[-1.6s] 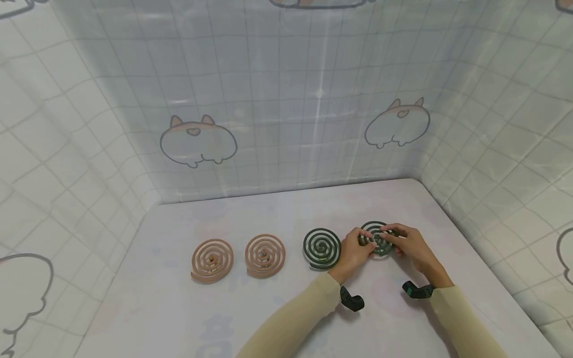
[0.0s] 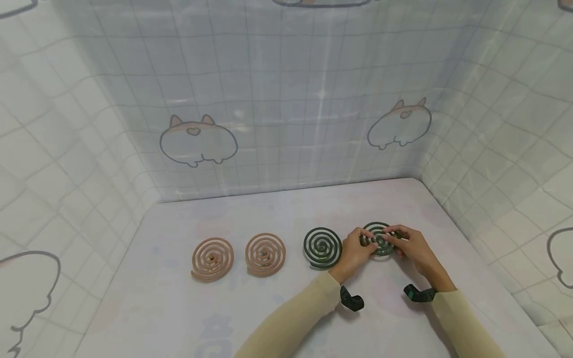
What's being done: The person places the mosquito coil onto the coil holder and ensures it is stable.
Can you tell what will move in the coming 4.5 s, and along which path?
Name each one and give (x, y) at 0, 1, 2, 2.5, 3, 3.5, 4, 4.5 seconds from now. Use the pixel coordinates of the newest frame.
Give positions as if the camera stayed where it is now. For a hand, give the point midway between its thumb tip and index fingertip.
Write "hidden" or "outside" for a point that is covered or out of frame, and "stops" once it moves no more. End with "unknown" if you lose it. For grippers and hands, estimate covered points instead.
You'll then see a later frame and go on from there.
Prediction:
left hand: (370, 242) (370, 241) (369, 242) (368, 243) (368, 242) (366, 242) (361, 238) (345, 222)
right hand: (379, 235) (379, 234) (379, 236) (382, 235) (384, 235) (386, 235) (389, 234) (399, 231)

